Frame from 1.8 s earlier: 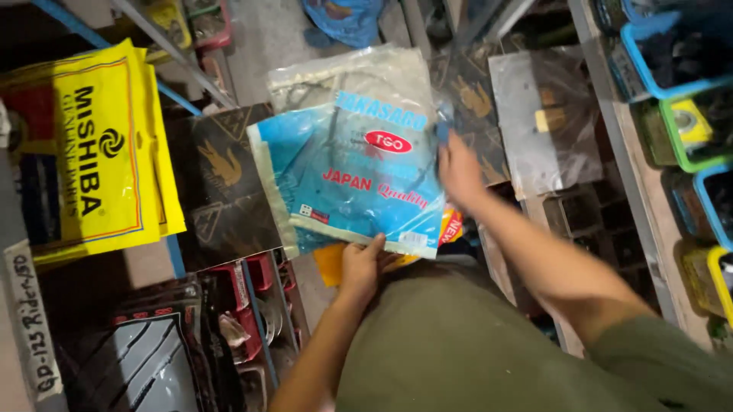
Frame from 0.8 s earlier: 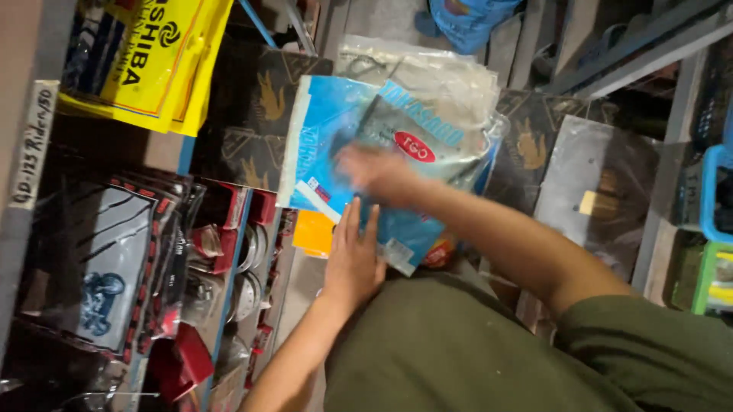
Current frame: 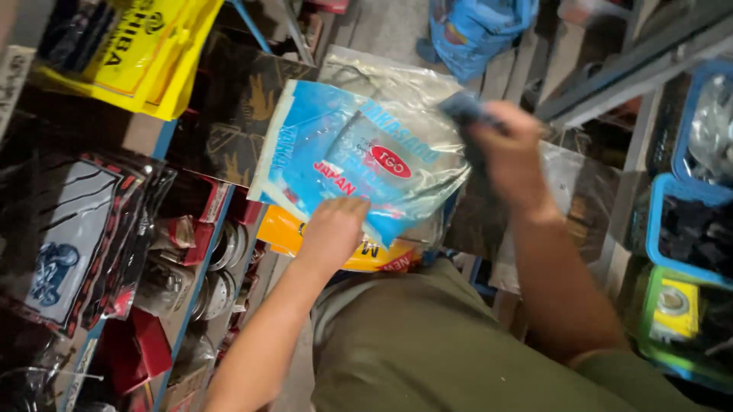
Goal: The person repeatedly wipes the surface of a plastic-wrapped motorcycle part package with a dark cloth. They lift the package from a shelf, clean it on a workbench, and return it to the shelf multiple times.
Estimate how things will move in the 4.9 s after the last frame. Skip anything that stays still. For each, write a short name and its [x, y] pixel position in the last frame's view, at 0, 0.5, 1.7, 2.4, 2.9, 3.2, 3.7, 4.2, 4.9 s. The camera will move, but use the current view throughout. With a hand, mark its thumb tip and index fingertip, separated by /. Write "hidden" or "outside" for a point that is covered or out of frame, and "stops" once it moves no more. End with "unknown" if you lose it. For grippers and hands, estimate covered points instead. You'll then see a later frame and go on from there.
blue and clear Takasago parts package: [380, 169] [221, 141] outside outside outside outside outside hidden hidden
blue and clear Takasago parts package: [312, 128] [312, 128] [312, 128] [312, 128] [312, 128] [312, 128] [312, 128] [312, 128] [391, 142]
dark cloth: [467, 120] [381, 171] hidden hidden hidden hidden [224, 186] [407, 151] [412, 77]
left hand: [353, 225]/[367, 204] [221, 229]/[193, 212] outside outside outside outside [83, 371]/[60, 369] [321, 142]/[295, 124] [324, 138]/[323, 142]
right hand: [460, 133]/[462, 121] [371, 183]/[370, 160] outside outside outside outside [159, 313]/[139, 314] [390, 170]/[407, 139] [409, 105]/[413, 98]

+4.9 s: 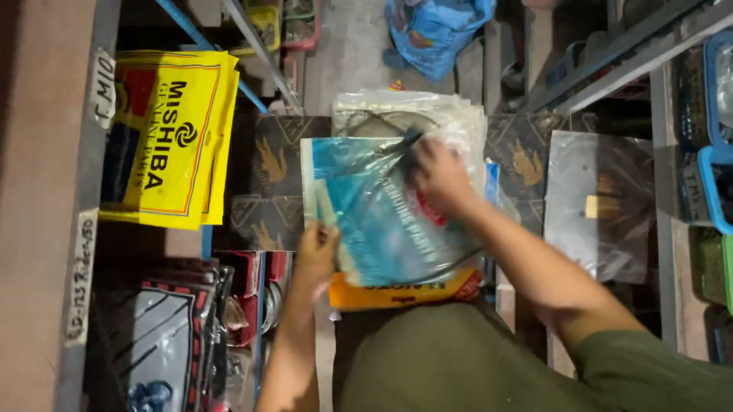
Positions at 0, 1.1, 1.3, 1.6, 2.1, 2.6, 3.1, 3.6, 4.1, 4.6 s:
blue and clear Takasago parts package: [401, 212] [373, 234] [379, 232] [383, 240] [394, 220] [401, 223] [405, 210] [410, 216] [417, 204] [406, 180]
dark cloth: [412, 154] [394, 145] [317, 211] [419, 139] [383, 198] [373, 243] [361, 265] [390, 197] [378, 228] [389, 252]
left hand: [335, 233]/[334, 236] [311, 232]/[331, 252] [308, 235]/[325, 250] [311, 241]/[327, 255] [309, 241]/[327, 237] [312, 241]/[317, 234] [326, 254]/[328, 245] [394, 285]/[393, 276] [402, 267]/[389, 255] [362, 250]/[368, 244]
right hand: [411, 172]/[412, 164] [402, 161]/[399, 160] [336, 223]/[329, 213] [416, 155]/[418, 139] [396, 228]/[376, 207] [397, 256]/[387, 246] [381, 276]/[368, 256] [390, 222]/[387, 202] [379, 248]/[369, 241] [395, 272]/[382, 251]

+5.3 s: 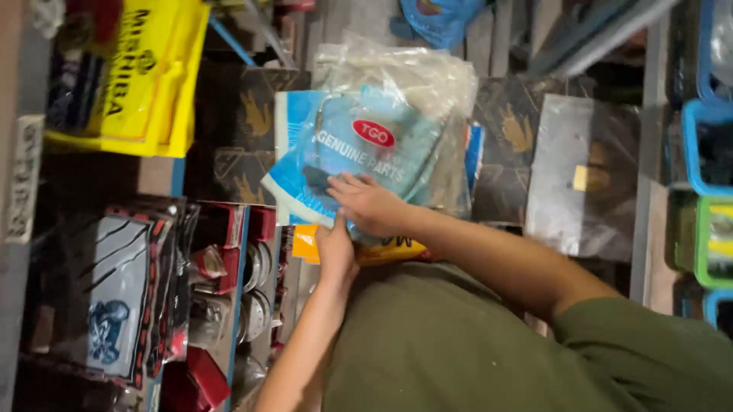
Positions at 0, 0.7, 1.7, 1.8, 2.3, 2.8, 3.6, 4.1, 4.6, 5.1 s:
blue and clear Takasago parts package: [364, 151] [367, 185] [363, 172] [397, 136] [398, 180] [390, 180] [386, 172] [384, 177] [378, 177] [365, 173]
dark cloth: [323, 181] [289, 218] [511, 125] [582, 186] [352, 143] [317, 170] [419, 124] [374, 201] [438, 141] [419, 154]
left hand: [340, 205]/[335, 213] [347, 243]/[343, 241] [332, 239]/[339, 213] [340, 231]/[354, 206] [365, 263]/[368, 219] [362, 266]/[359, 223] [360, 237]/[345, 203] [358, 244]/[356, 210] [406, 214]/[385, 172] [403, 216]/[373, 179]
right hand: [349, 204]/[337, 195] [305, 234]/[294, 224] [516, 132]/[516, 139] [526, 175]/[536, 160] [373, 168]/[359, 150] [339, 179]/[323, 168] [420, 154]/[420, 135] [386, 227]/[387, 205] [432, 169]/[435, 148] [425, 180]/[425, 161]

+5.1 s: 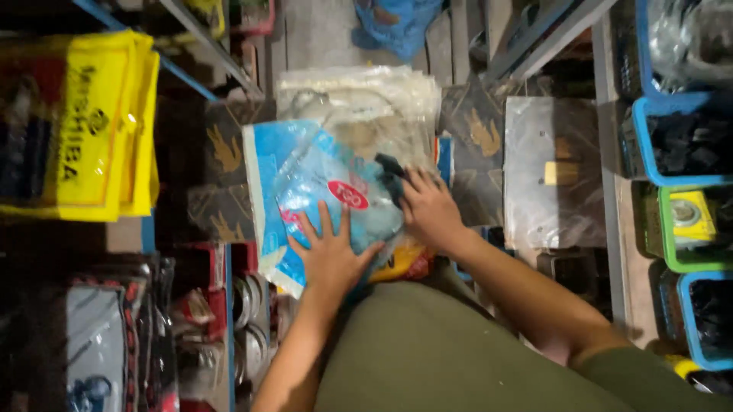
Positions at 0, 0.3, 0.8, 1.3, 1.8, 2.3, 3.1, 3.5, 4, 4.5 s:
blue and clear Takasago parts package: [338, 206] [334, 206] [336, 207] [360, 194] [372, 205] [366, 204] [357, 219] [370, 208] [359, 205] [361, 211]
dark cloth: [392, 177] [363, 146] [378, 156] [374, 197] [387, 165] [316, 220] [308, 214] [306, 206] [308, 137] [298, 187]
left hand: [382, 246]/[347, 209] [380, 250]/[350, 210] [379, 250]/[349, 210] [398, 238]/[363, 198] [340, 221]/[310, 208] [291, 218]/[294, 216] [278, 239]/[280, 237] [292, 247]/[293, 243] [299, 268]/[299, 263] [289, 269]/[298, 266]
right hand: [401, 203]/[398, 184] [373, 172]/[368, 153] [386, 182]/[386, 164] [394, 214]/[387, 199] [404, 182]/[398, 164] [335, 244]/[322, 227] [331, 238]/[316, 216] [325, 233]/[316, 210] [321, 162]/[314, 145] [308, 194]/[304, 185]

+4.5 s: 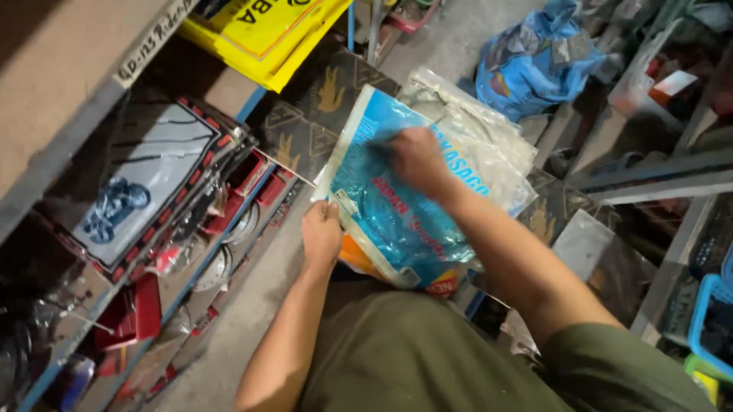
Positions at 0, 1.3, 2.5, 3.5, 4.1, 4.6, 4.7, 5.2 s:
blue and clear Takasago parts package: [421, 200] [417, 189] [412, 203] [411, 185] [418, 190] [422, 188] [421, 188] [430, 190]
dark cloth: [384, 149] [451, 199] [384, 146] [359, 164] [372, 167] [403, 229] [422, 226] [395, 200]
left hand: [332, 206]/[338, 209] [345, 184]/[355, 186] [357, 265]/[355, 255] [333, 208]/[326, 200] [328, 199]/[322, 188] [386, 249]/[394, 207] [390, 254]/[399, 209] [401, 261]/[398, 228]
right hand: [387, 159]/[389, 151] [442, 226]/[443, 205] [386, 169]/[386, 147] [359, 188]/[349, 178] [388, 191]/[377, 175] [399, 252]/[396, 224] [414, 247]/[410, 223] [409, 223]/[402, 201]

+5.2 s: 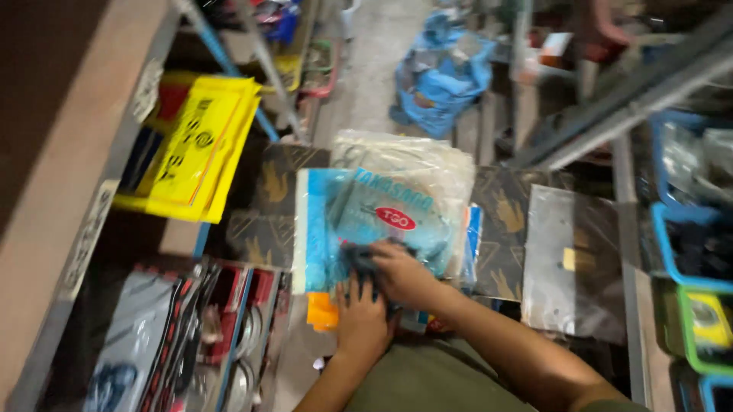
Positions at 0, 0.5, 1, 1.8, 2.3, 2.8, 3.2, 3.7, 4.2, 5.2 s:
blue and clear Takasago parts package: [392, 235] [381, 243] [383, 242] [374, 252] [360, 238] [359, 237] [358, 237] [335, 243] [361, 252] [365, 251]
dark cloth: [364, 261] [340, 202] [324, 198] [320, 205] [394, 221] [374, 289] [391, 233] [307, 288] [359, 236] [308, 276]
left hand: [397, 312]/[380, 282] [398, 319]/[379, 285] [404, 321]/[382, 289] [384, 330]/[355, 294] [324, 319]/[297, 284] [342, 308]/[349, 271] [356, 317]/[359, 294] [385, 328]/[399, 310] [385, 337]/[384, 304] [358, 325]/[349, 300]
right hand: [386, 275]/[371, 259] [353, 224]/[340, 206] [342, 216]/[324, 200] [337, 222]/[322, 208] [402, 246]/[398, 226] [388, 316]/[376, 292] [393, 260]/[393, 238] [337, 294]/[312, 284] [368, 262]/[365, 241] [324, 284]/[306, 271]

